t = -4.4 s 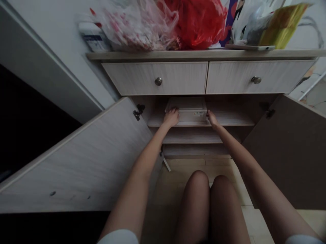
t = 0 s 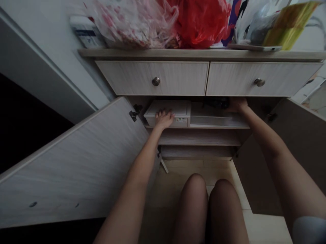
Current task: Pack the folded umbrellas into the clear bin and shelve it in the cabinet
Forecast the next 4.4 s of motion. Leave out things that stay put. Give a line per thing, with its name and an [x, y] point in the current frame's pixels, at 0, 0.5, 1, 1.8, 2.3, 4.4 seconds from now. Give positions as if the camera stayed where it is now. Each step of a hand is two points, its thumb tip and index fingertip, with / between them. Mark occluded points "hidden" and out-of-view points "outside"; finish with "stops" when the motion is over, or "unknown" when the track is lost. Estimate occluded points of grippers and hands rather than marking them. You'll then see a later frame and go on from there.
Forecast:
black patterned folded umbrella: [218, 104] [241, 112] stops
left cabinet door: [87, 169] [87, 169] [87, 169] [87, 169] [87, 169] [150, 154]
right cabinet door: [290, 159] [290, 159] [290, 159] [290, 159] [290, 159] [265, 156]
left hand: [173, 114]/[171, 110] [173, 114]/[171, 110] [173, 114]/[171, 110] [173, 114]/[171, 110] [173, 114]/[171, 110] [148, 186]/[146, 179]
right hand: [224, 111]/[227, 93] [233, 114]/[249, 110] unknown

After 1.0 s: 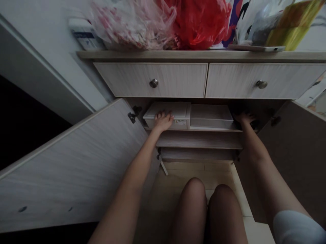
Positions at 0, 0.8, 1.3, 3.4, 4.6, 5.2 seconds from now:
left cabinet door: [84, 173] [84, 173] [84, 173] [147, 157] [164, 133] [165, 132]
right cabinet door: [293, 161] [293, 161] [293, 161] [268, 162] [240, 135] [241, 135]
left hand: [172, 116]/[170, 112] [172, 116]/[171, 112] [173, 116]/[170, 112] [142, 192]/[141, 183] [198, 127]/[197, 126] [198, 123]/[198, 124]

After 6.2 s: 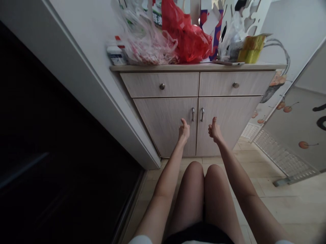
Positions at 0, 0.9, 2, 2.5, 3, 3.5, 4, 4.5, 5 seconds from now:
clear plastic bin: [207, 114] [207, 114] [207, 114] [207, 114] [207, 114] [207, 114] [206, 113] [207, 113] [212, 126]
left cabinet door: [168, 126] [168, 126] [159, 138] [142, 151] [124, 153] [113, 149] stops
right cabinet door: [227, 125] [226, 125] [239, 133] [258, 146] [268, 146] [278, 146] stops
left hand: [183, 119]/[188, 131] [195, 114]/[194, 114] [162, 152]/[161, 149] [123, 168]/[122, 167] [100, 170]/[98, 172] [141, 153]/[138, 148] [193, 117]/[194, 118] [193, 117]/[193, 120] [193, 134]/[194, 134]

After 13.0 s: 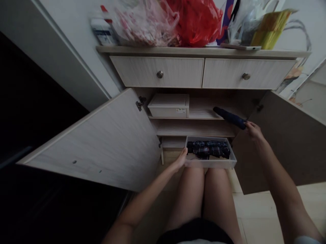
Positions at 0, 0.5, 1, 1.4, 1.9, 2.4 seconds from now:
navy folded umbrella: [230, 118] [217, 152] [214, 151] stops
right hand: [243, 122]/[245, 123] [237, 152]/[236, 150] [228, 157]/[225, 154] [228, 144]/[228, 145] [227, 149]/[223, 152] [227, 150]/[225, 153]

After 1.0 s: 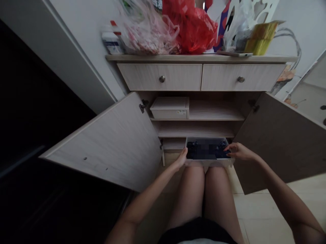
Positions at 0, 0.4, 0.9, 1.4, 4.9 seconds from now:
white plastic box: [170, 108] [170, 108] [170, 108] [171, 108] [200, 125]
left hand: [188, 146]/[190, 145] [188, 146]/[191, 145] [188, 147]/[190, 147] [176, 111]/[175, 104] [178, 126]/[180, 128]
right hand: [226, 155]/[224, 153] [226, 143]/[227, 144] [225, 148]/[222, 151] [226, 149]/[224, 152] [223, 120]/[215, 124]

